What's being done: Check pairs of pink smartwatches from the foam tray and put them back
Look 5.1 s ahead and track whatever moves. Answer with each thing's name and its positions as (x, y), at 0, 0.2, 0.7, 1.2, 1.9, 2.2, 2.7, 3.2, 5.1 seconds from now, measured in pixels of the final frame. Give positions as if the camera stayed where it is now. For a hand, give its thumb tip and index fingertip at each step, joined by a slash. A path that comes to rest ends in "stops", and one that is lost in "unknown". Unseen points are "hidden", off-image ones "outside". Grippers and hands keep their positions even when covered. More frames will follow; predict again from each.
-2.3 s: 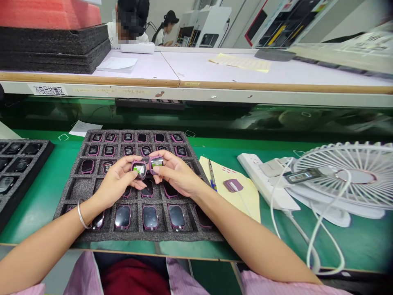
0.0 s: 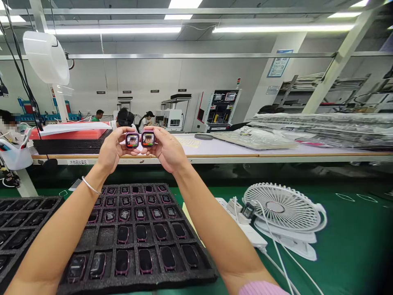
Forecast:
pink smartwatch: (132, 140) (131, 139) (132, 139) (132, 189) (132, 209) (132, 211) (132, 212) (134, 213) (131, 217)
pink smartwatch: (148, 139) (147, 138) (149, 139) (148, 187) (146, 208) (146, 210) (146, 212) (147, 213) (162, 188)
left hand: (126, 128)/(133, 132) (126, 127)/(132, 131) (127, 128)/(133, 131) (136, 196)/(132, 181) (138, 218)/(132, 201) (138, 220)/(133, 203) (139, 215)/(134, 205) (138, 213)/(135, 206) (139, 220)/(136, 212)
right hand: (150, 126)/(144, 130) (149, 126)/(143, 129) (151, 128)/(144, 131) (147, 195)/(143, 179) (146, 218)/(142, 199) (146, 218)/(142, 202) (145, 216)/(141, 204) (145, 214)/(142, 205) (159, 190)/(156, 182)

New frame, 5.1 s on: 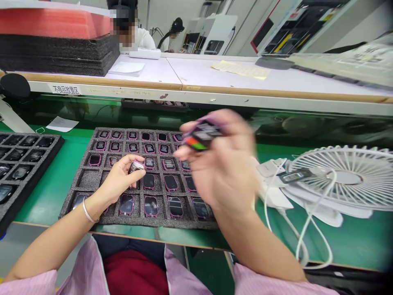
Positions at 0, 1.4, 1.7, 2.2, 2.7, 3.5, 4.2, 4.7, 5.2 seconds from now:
pink smartwatch: (137, 167) (89, 177) stops
pink smartwatch: (128, 182) (128, 182) (131, 174) (136, 159) (133, 160) stops
pink smartwatch: (149, 181) (149, 181) (148, 180) (153, 162) (149, 163) (150, 164) stops
left hand: (148, 172)/(143, 161) (128, 179)/(123, 180) (135, 184)/(130, 177) (146, 157)/(138, 157) (140, 166)/(139, 158) (140, 167)/(140, 155) stops
right hand: (196, 138)/(187, 125) (142, 175)/(151, 177) (146, 185)/(153, 181) (153, 159)/(149, 158) (151, 168)/(148, 157) (153, 170)/(148, 158) (157, 169)/(149, 158) stops

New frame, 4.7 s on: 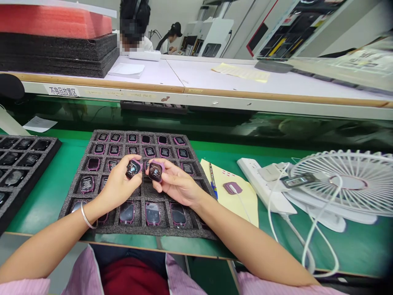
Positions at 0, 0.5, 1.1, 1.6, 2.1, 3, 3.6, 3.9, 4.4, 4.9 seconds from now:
pink smartwatch: (133, 168) (134, 168) (133, 166) (140, 150) (140, 156) stops
pink smartwatch: (155, 171) (155, 171) (156, 168) (159, 147) (156, 155) stops
left hand: (140, 173)/(140, 159) (141, 173)/(141, 158) (141, 170)/(140, 157) (140, 142)/(143, 137) (143, 158)/(141, 147) (144, 160)/(141, 150) (143, 160)/(139, 149) (140, 153)/(141, 149) (143, 160)/(142, 151) (145, 159)/(141, 151)
right hand: (160, 175)/(151, 162) (161, 175)/(150, 163) (160, 172)/(152, 160) (163, 138)/(154, 135) (155, 160)/(152, 148) (153, 163)/(150, 148) (153, 161)/(153, 147) (155, 156)/(153, 149) (154, 160)/(152, 151) (154, 160)/(151, 149)

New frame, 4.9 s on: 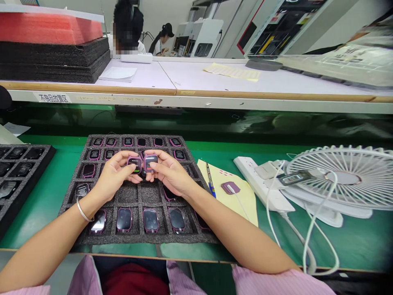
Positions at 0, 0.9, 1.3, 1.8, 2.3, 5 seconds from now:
pink smartwatch: (134, 165) (132, 154) (130, 148) (134, 158) (131, 155) (136, 162)
pink smartwatch: (151, 163) (169, 198) (196, 231) (153, 157) (154, 155) (171, 150)
right hand: (148, 166)/(146, 154) (167, 227)/(153, 184) (186, 261)/(169, 201) (155, 155)/(149, 148) (158, 148)/(149, 145) (165, 150)/(159, 146)

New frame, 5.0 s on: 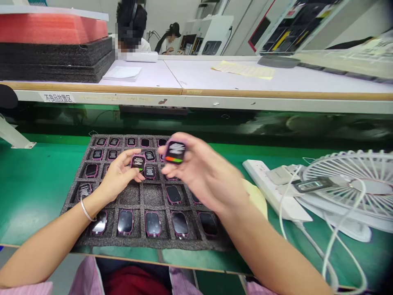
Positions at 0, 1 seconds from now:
pink smartwatch: (176, 152) (159, 164)
right hand: (169, 152)/(162, 147) (154, 168)/(153, 155)

